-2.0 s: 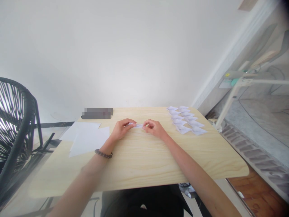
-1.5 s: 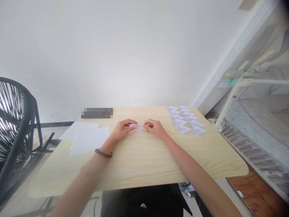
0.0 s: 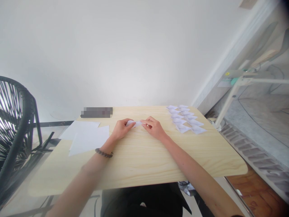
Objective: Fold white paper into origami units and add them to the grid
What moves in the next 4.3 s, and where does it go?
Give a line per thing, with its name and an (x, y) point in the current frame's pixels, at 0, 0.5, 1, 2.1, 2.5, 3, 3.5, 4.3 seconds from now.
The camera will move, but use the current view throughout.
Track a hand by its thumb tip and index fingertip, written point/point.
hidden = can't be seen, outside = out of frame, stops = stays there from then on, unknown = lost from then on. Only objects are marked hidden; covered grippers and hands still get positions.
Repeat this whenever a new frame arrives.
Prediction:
folded white paper: (137, 124) (138, 124) (138, 125) (137, 126) (138, 125) (137, 124) (137, 125) (135, 129)

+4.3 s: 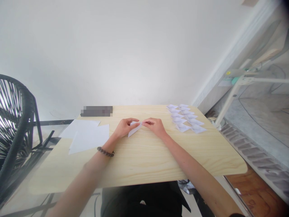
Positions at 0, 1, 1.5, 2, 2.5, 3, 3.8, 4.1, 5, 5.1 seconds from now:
folded white paper: (135, 128) (133, 130) (134, 131) (134, 131) (134, 133) (134, 133) (134, 133) (134, 134) (135, 130) (134, 128)
left hand: (139, 124)/(139, 123) (138, 123)/(139, 126) (139, 125)/(140, 127) (140, 125)/(140, 128) (140, 125)/(140, 128) (140, 125)/(141, 128) (140, 125)/(140, 128) (141, 126)/(140, 128) (140, 121)/(140, 125) (138, 120)/(139, 125)
right hand: (143, 124)/(142, 124) (143, 125)/(139, 125) (144, 124)/(143, 125) (143, 126)/(143, 129) (143, 127)/(142, 131) (143, 126)/(143, 131) (144, 126)/(143, 131) (143, 127)/(143, 131) (143, 121)/(144, 126) (142, 119)/(143, 124)

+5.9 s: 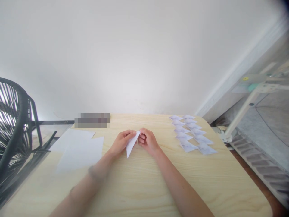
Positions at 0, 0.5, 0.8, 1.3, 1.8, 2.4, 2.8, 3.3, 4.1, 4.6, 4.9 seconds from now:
folded white paper: (132, 143) (132, 134) (133, 129) (133, 131) (138, 127) stops
left hand: (136, 133)/(137, 137) (133, 131)/(134, 127) (133, 129)/(137, 130) (134, 131)/(139, 134) (132, 128)/(137, 130) (133, 129)/(136, 128) (132, 129)/(134, 129) (132, 129)/(134, 131) (132, 129)/(134, 130) (132, 129)/(135, 129) (131, 128)/(134, 126)
right hand: (141, 131)/(144, 136) (142, 129)/(142, 135) (143, 128)/(142, 132) (141, 130)/(141, 136) (146, 127)/(146, 133) stops

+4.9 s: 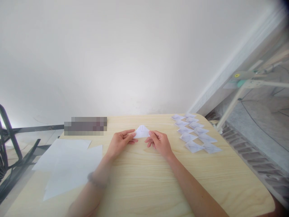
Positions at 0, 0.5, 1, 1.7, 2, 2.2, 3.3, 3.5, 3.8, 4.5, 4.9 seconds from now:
folded white paper: (142, 132) (141, 132) (142, 136) (140, 135) (141, 135) (142, 135) (141, 149) (140, 150) (141, 147) (138, 149) (138, 149)
left hand: (135, 134)/(136, 131) (136, 135)/(138, 136) (139, 139)/(138, 127) (140, 141)/(137, 130) (141, 142)/(138, 131) (142, 143)/(138, 131) (140, 141)/(142, 148) (139, 142)/(141, 146) (140, 139)/(141, 147) (138, 142)/(140, 142) (138, 142)/(140, 137)
right hand: (151, 132)/(148, 139) (151, 132)/(148, 140) (150, 133)/(149, 142) (146, 140)/(145, 141) (146, 141)/(144, 141) (146, 141)/(144, 140) (142, 148)/(144, 151) (141, 149)/(144, 152) (142, 147)/(144, 151) (144, 148)/(144, 149) (147, 146)/(143, 147)

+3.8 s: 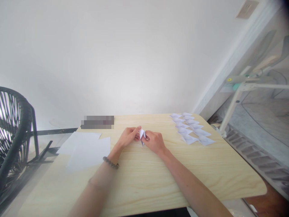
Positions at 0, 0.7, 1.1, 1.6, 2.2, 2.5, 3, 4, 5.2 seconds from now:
left hand: (141, 128)/(143, 136) (140, 131)/(142, 133) (140, 130)/(142, 128) (142, 132)/(143, 132) (143, 132)/(144, 134) (143, 132)/(145, 135) (144, 132)/(144, 135) (142, 130)/(142, 133) (144, 132)/(145, 135)

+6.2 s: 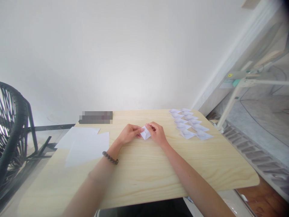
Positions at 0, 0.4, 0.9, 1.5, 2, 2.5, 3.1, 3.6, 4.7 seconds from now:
folded white paper: (145, 133) (145, 131) (144, 132) (142, 128) (141, 128) (143, 131) (143, 133) (143, 134) (139, 133)
left hand: (144, 130)/(146, 133) (147, 134)/(146, 134) (145, 135)/(144, 135) (143, 133)/(143, 132) (142, 130)/(143, 133) (143, 131)/(144, 136) (144, 135)/(144, 137) (144, 135)/(143, 139) (140, 126)/(142, 129)

